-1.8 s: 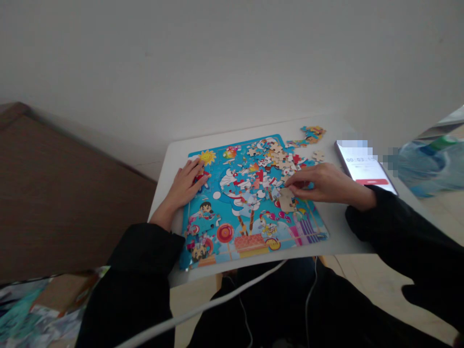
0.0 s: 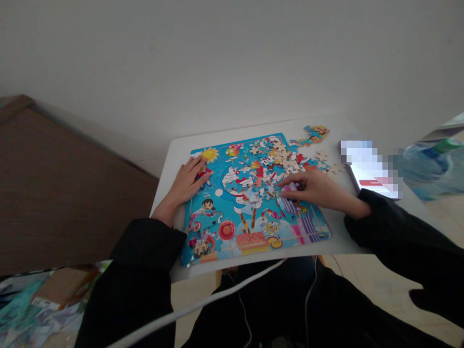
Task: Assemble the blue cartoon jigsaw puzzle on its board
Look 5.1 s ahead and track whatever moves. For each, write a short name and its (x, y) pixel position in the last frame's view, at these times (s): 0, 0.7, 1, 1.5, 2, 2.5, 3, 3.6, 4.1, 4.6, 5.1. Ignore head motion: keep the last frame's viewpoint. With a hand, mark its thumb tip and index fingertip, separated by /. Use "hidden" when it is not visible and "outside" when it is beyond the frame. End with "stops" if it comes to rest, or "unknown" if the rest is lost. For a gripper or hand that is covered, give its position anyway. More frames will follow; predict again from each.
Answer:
purple striped puzzle section: (289, 190) (289, 198) (288, 205) (312, 224) (309, 220) (308, 220) (323, 226) (311, 221) stops
right hand: (282, 193)/(278, 188) (287, 192)/(285, 184) (288, 213)/(279, 200) (330, 230)/(310, 229) (311, 219)/(302, 215) (314, 221)/(300, 204) (313, 212)/(303, 214) (315, 216)/(308, 214) (313, 226)/(299, 217) (307, 228)/(298, 216) (314, 227)/(302, 221)

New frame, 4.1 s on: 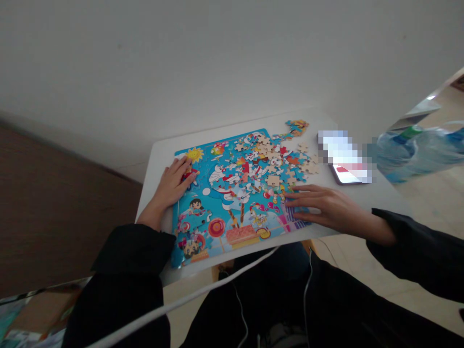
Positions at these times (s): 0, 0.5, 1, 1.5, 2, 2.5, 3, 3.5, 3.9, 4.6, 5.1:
pink puzzle piece: (273, 180) (273, 180) (273, 180) (274, 180) (272, 179) (270, 207) (277, 212) (279, 212) (284, 216) (285, 213) (287, 217)
right hand: (298, 214)/(285, 207) (293, 217)/(284, 207) (299, 215)/(289, 211) (277, 184)/(275, 176) (273, 174)/(271, 178) (272, 208)/(266, 207) (276, 210)/(273, 211) (281, 213)/(277, 214) (287, 221)/(283, 217) (288, 219)/(279, 218) (288, 218)/(288, 220)

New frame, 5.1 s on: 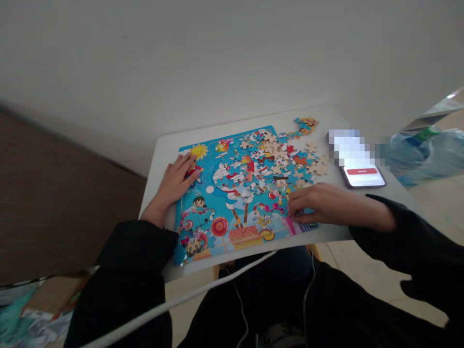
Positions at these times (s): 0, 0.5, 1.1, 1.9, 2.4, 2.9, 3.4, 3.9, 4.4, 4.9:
right hand: (293, 220)/(293, 222) (309, 227)/(296, 229) (303, 229)/(300, 230) (285, 165)/(285, 159) (279, 167)/(278, 159) (274, 172)/(269, 170) (280, 183)/(275, 178) (283, 179)/(284, 177) (290, 179)/(275, 178) (299, 167)/(295, 164)

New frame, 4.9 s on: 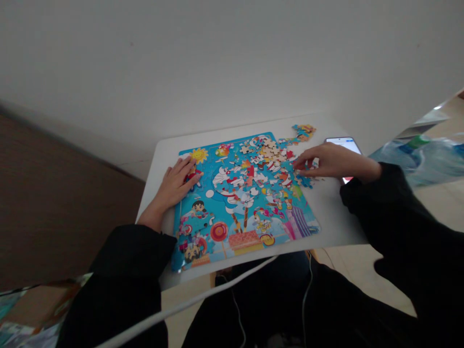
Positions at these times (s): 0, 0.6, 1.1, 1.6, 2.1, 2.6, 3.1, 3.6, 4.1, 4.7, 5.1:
blue puzzle piece: (305, 168) (309, 167) (317, 146) stops
red and blue puzzle piece: hidden hidden (308, 177) (309, 172) (307, 187) (309, 196) stops
right hand: (299, 172)/(295, 169) (305, 177)/(302, 168) (316, 142)/(312, 140) (309, 169)/(315, 163) (309, 179)/(306, 181) (297, 172)/(303, 166) (305, 163)/(307, 167) (299, 169)/(300, 168) (299, 171)/(299, 167) (304, 193)/(305, 180) (302, 175)/(301, 171)

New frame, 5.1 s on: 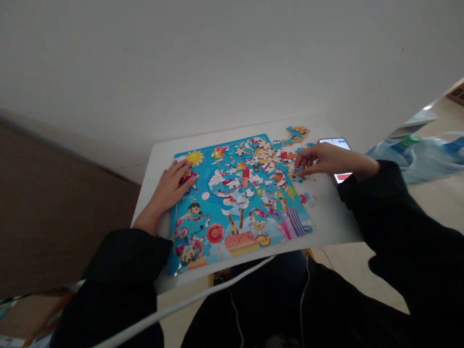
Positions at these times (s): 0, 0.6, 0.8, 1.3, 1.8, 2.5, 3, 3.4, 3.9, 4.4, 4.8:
red and blue puzzle piece: (304, 197) (305, 198) (305, 198) (305, 199) (261, 203) (245, 180) (247, 182) hidden hidden hidden hidden
light blue patterned puzzle piece: (298, 171) (196, 233) (202, 241) stops
blue and pink puzzle piece: hidden hidden hidden hidden hidden hidden (247, 174) (233, 222) (241, 230) (240, 231) (249, 229)
left hand: (196, 177)/(193, 164) (197, 177)/(193, 165) (196, 177)/(194, 164) (196, 176)/(193, 165) (196, 176)/(194, 164) (196, 177)/(194, 164) (197, 177)/(193, 165) (197, 177)/(194, 164) (198, 177)/(194, 164) (197, 176)/(194, 163) (190, 195)/(194, 183)
right hand: (297, 176)/(295, 172) (198, 239)/(196, 229) (225, 204)/(223, 197) (309, 206)/(306, 196) (266, 210)/(268, 204) (240, 186)/(239, 180) (248, 179)/(241, 172) (234, 226)/(237, 218) (240, 236)/(242, 232) (241, 236)/(239, 230) (255, 235)/(249, 231)

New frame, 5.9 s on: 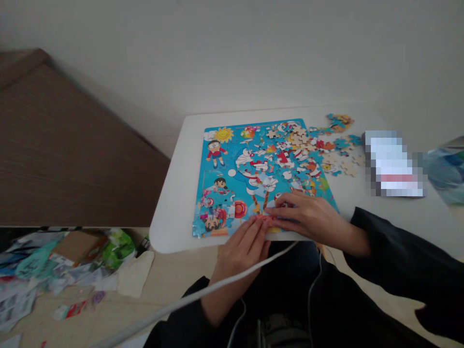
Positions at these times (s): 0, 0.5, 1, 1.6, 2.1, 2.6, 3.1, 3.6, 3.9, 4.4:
right hand: (275, 221)/(268, 216) (271, 221)/(265, 215) (276, 222)/(269, 213) (282, 220)/(274, 210) (280, 216)/(275, 214) (278, 215)/(276, 214) (274, 214)/(277, 212) (284, 208)/(286, 210) (320, 211)/(319, 214) (325, 213)/(325, 218)

